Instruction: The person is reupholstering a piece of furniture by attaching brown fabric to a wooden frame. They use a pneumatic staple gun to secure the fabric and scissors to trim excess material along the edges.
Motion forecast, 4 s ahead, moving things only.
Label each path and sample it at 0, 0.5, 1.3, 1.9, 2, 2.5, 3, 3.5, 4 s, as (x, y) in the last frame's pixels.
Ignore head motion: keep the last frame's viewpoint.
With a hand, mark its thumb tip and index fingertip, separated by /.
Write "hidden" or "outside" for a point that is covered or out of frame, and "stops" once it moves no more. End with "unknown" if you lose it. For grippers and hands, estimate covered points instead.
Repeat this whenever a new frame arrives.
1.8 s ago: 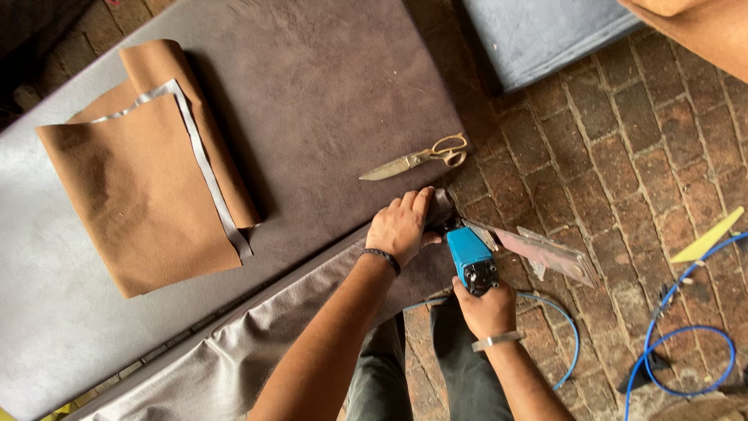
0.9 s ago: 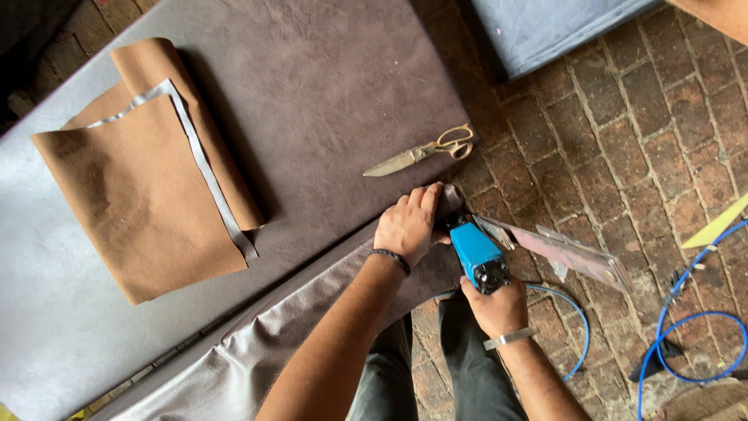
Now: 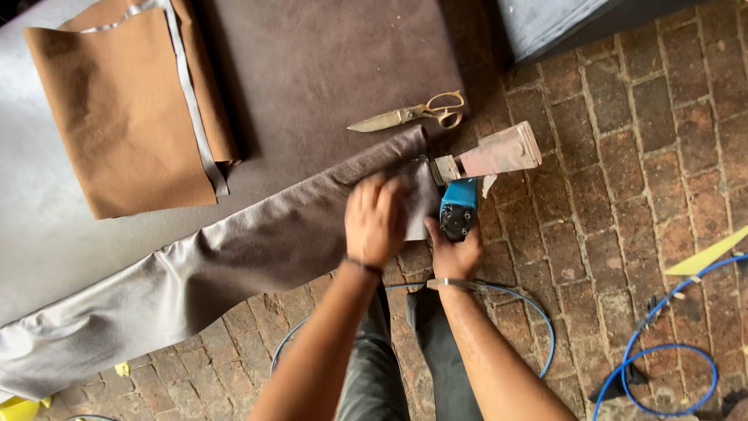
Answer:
blue pneumatic staple gun: (458, 208) (466, 208) (456, 229) (462, 237) (457, 235) (432, 235) (436, 241) (435, 196) (318, 215)
brass-handled scissors: (409, 113) (409, 113) (409, 113) (409, 113) (409, 113) (408, 112) (396, 129) (185, 219) outside
left hand: (401, 207)/(400, 179) (433, 214)/(416, 206) (432, 213)/(415, 211) (432, 238)/(432, 244) (418, 257)/(421, 260) (377, 120)/(373, 103) (380, 115)/(378, 114) (165, 281)/(173, 266) outside
right hand: (427, 221)/(454, 215) (442, 228)/(453, 232) (451, 247)/(457, 253) (449, 261)/(461, 268) (443, 258)/(456, 265) (418, 249)/(428, 251) (422, 248)/(431, 253) (429, 223)/(451, 223) (316, 252)/(330, 219)

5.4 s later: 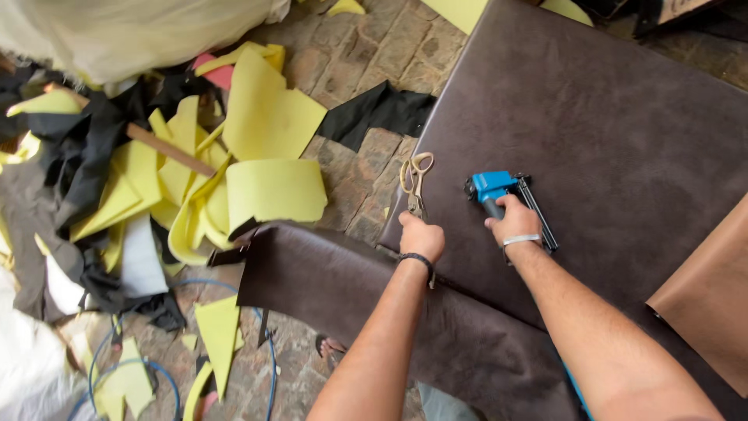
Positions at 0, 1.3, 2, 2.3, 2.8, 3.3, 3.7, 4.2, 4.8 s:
blue pneumatic staple gun: (505, 203) (488, 210) stops
brass-handled scissors: (415, 193) (452, 199) stops
long dark brown leatherette strip: (479, 357) (343, 324) (328, 321) (335, 329) (351, 329) (351, 320) (362, 313) (350, 316) (390, 319)
long wooden frame rail: hidden (234, 271) (251, 271) (198, 272) hidden hidden hidden hidden hidden
folding metal hinge bracket: (259, 316) (276, 296) (276, 297) (166, 325) (115, 326) (62, 278) (73, 265) (37, 247) (116, 251)
left hand: (430, 230)/(407, 215) (280, 324)/(269, 302) (272, 315)/(275, 310) (199, 352)/(213, 317) (196, 318)/(206, 283) (190, 284)/(182, 241) (211, 271)/(217, 242) (199, 275)/(211, 243) (216, 253)/(220, 235)
right hand: (486, 221)/(501, 199) (169, 281)/(171, 248) (203, 269)/(214, 230) (194, 271)/(211, 231) (189, 297)/(195, 236) (182, 302)/(201, 243) (193, 285)/(202, 242) (265, 338)/(281, 318) outside/(385, 410)

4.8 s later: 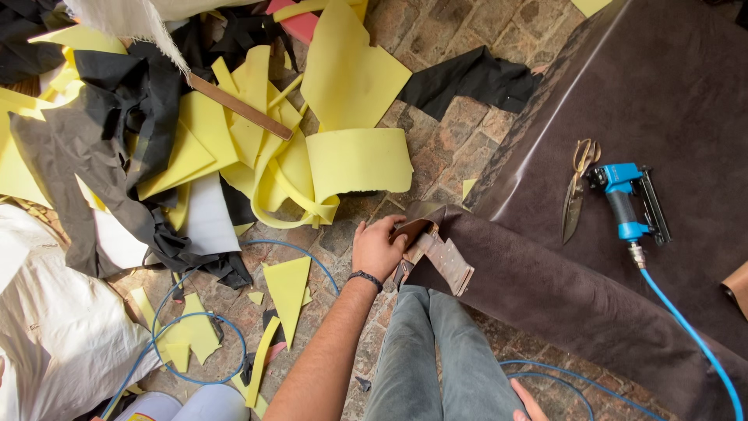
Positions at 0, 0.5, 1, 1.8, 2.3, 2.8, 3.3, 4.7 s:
blue pneumatic staple gun: (626, 200) (626, 200) (626, 200) (626, 200) (626, 200) (626, 200) (626, 200) (607, 287)
long dark brown leatherette strip: (573, 304) (563, 311) (561, 323) (571, 291) (566, 296) (569, 292) (593, 292) (636, 309)
long wooden frame rail: hidden hidden (466, 283) (536, 323) (536, 323) (536, 323) (555, 311) (581, 324)
folding metal hinge bracket: (442, 260) (421, 289) (426, 270) (426, 270) (426, 270) (426, 270) (453, 244) (486, 255)
left hand: (402, 238)/(401, 221) (407, 253)/(407, 246) (406, 270)/(395, 261) (403, 293)/(392, 296) (418, 289)/(408, 302) (417, 306)/(415, 308) (421, 265)/(417, 228) (444, 254)/(425, 225)
right hand: (504, 391)/(514, 369) (404, 305)/(422, 257) (481, 266)/(489, 259) (476, 220)/(466, 210) (443, 317)/(432, 318) (433, 280)/(430, 288) (441, 260)/(434, 265) (582, 322)/(619, 287)

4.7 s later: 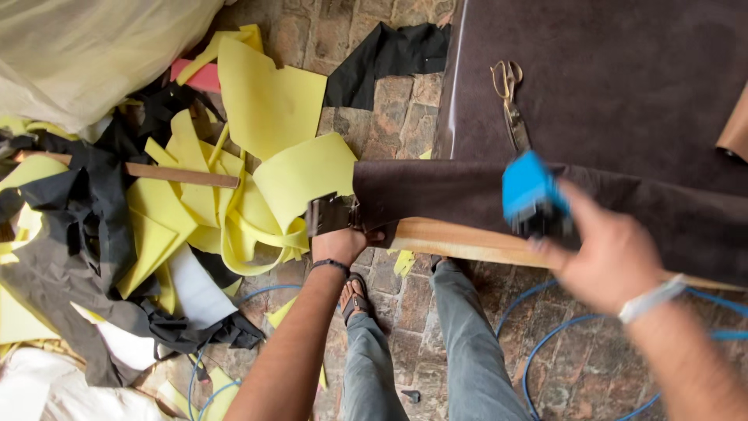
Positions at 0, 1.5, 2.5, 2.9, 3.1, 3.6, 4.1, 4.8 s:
blue pneumatic staple gun: (535, 199) (372, 287) (385, 288) (400, 302) (440, 322) (574, 129) (558, 88) (543, 79)
long dark brown leatherette strip: (596, 210) (501, 208) (504, 218) (523, 210) (562, 211) (569, 215) (550, 212) (485, 194)
long wooden frame rail: (514, 249) (495, 268) (508, 268) (525, 270) (552, 273) (559, 266) (533, 250) (477, 238)
folding metal hinge bracket: (332, 215) (324, 209) (320, 209) (316, 209) (324, 209) (333, 227) (338, 225) (337, 230)
left hand: (384, 235)/(356, 214) (379, 235)/(364, 224) (378, 238)/(367, 224) (377, 237)/(360, 230) (375, 237)/(352, 231) (365, 237)/(356, 224) (367, 241)/(358, 222) (366, 236)/(364, 216)
right hand: (533, 248)/(558, 194) (363, 293)/(375, 281) (388, 289)/(376, 278) (398, 302)/(388, 287) (432, 328)/(428, 323) (569, 157)/(593, 101) (540, 92)/(540, 74) (467, 117)/(470, 122)

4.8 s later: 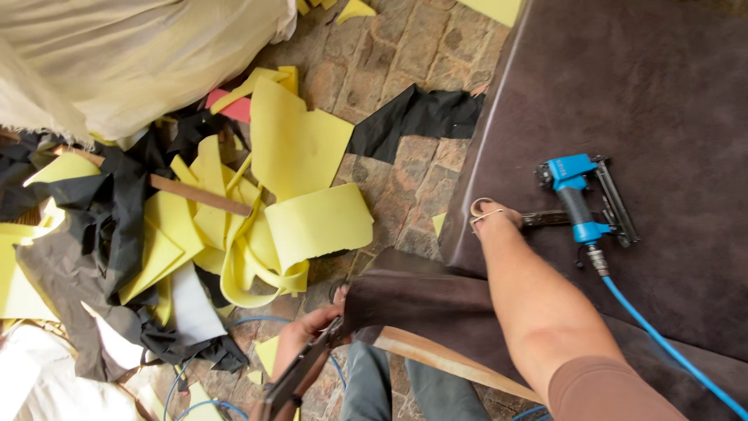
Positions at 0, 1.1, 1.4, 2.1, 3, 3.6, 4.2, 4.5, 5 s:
brass-handled scissors: (526, 219) (335, 322) (325, 322) (315, 325) (282, 326) (306, 318) (318, 312) (310, 308) (323, 302)
long dark brown leatherette strip: (479, 318) (433, 406) (412, 408) (379, 396) (362, 391) (359, 383) (357, 377) (358, 380) (377, 381)
long wooden frame rail: (462, 363) (547, 362) stops
folding metal hinge bracket: (298, 372) (371, 346) stops
left hand: (345, 336)/(348, 312) (334, 344)/(324, 337) (326, 336)/(325, 332) (312, 334)/(317, 333) (312, 338)/(314, 336) (318, 344)/(320, 343) (322, 348)/(323, 346) (324, 352)/(325, 350) (331, 361)/(329, 365)
right hand: (484, 205)/(486, 209) (329, 315)/(377, 340) (320, 314)/(358, 335) (309, 308)/(345, 320) (273, 327)/(293, 341) (297, 325)/(311, 333) (311, 324)/(325, 325) (303, 316)/(314, 318) (321, 314)/(329, 310)

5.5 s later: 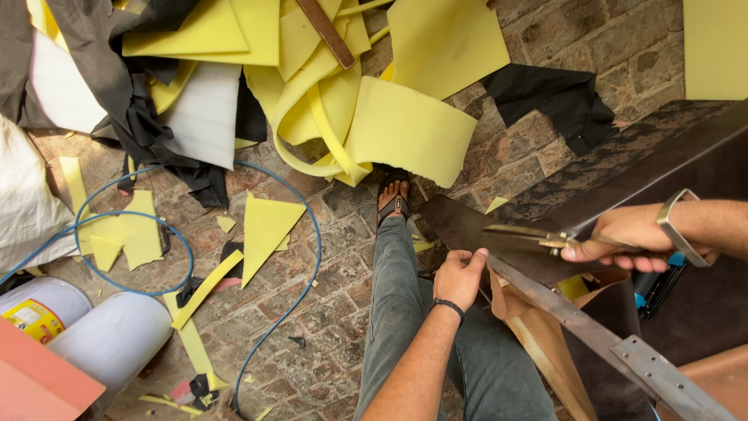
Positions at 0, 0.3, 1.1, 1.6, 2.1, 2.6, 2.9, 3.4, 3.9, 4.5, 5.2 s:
brass-handled scissors: (561, 241) (556, 244) (520, 266) (530, 264) (548, 213) (531, 198) (528, 195) (523, 196) (530, 177) (694, 248) (382, 340)
long dark brown leatherette strip: (596, 322) (596, 315) (592, 335) (552, 271) (565, 273) (558, 269) (561, 269) (559, 270) (554, 269) (537, 272) (661, 397)
left hand: (481, 255)/(466, 258) (478, 259)/(474, 263) (479, 258)/(479, 259) (476, 257)/(475, 261) (475, 251)/(474, 256) (473, 257)/(472, 258) (472, 255)/(473, 258) (470, 257)/(473, 259) (468, 264)/(461, 261) (458, 261)/(460, 256) (507, 265)/(565, 263)
right hand: (566, 254)/(617, 265) (581, 274)/(609, 252) (524, 256)/(552, 281) (534, 268)/(567, 289) (587, 229)/(591, 203) (563, 191)/(552, 180) (558, 188)/(549, 176) (548, 190)/(541, 175) (557, 187)/(570, 172) (656, 286)/(670, 305) (347, 354)/(343, 361)

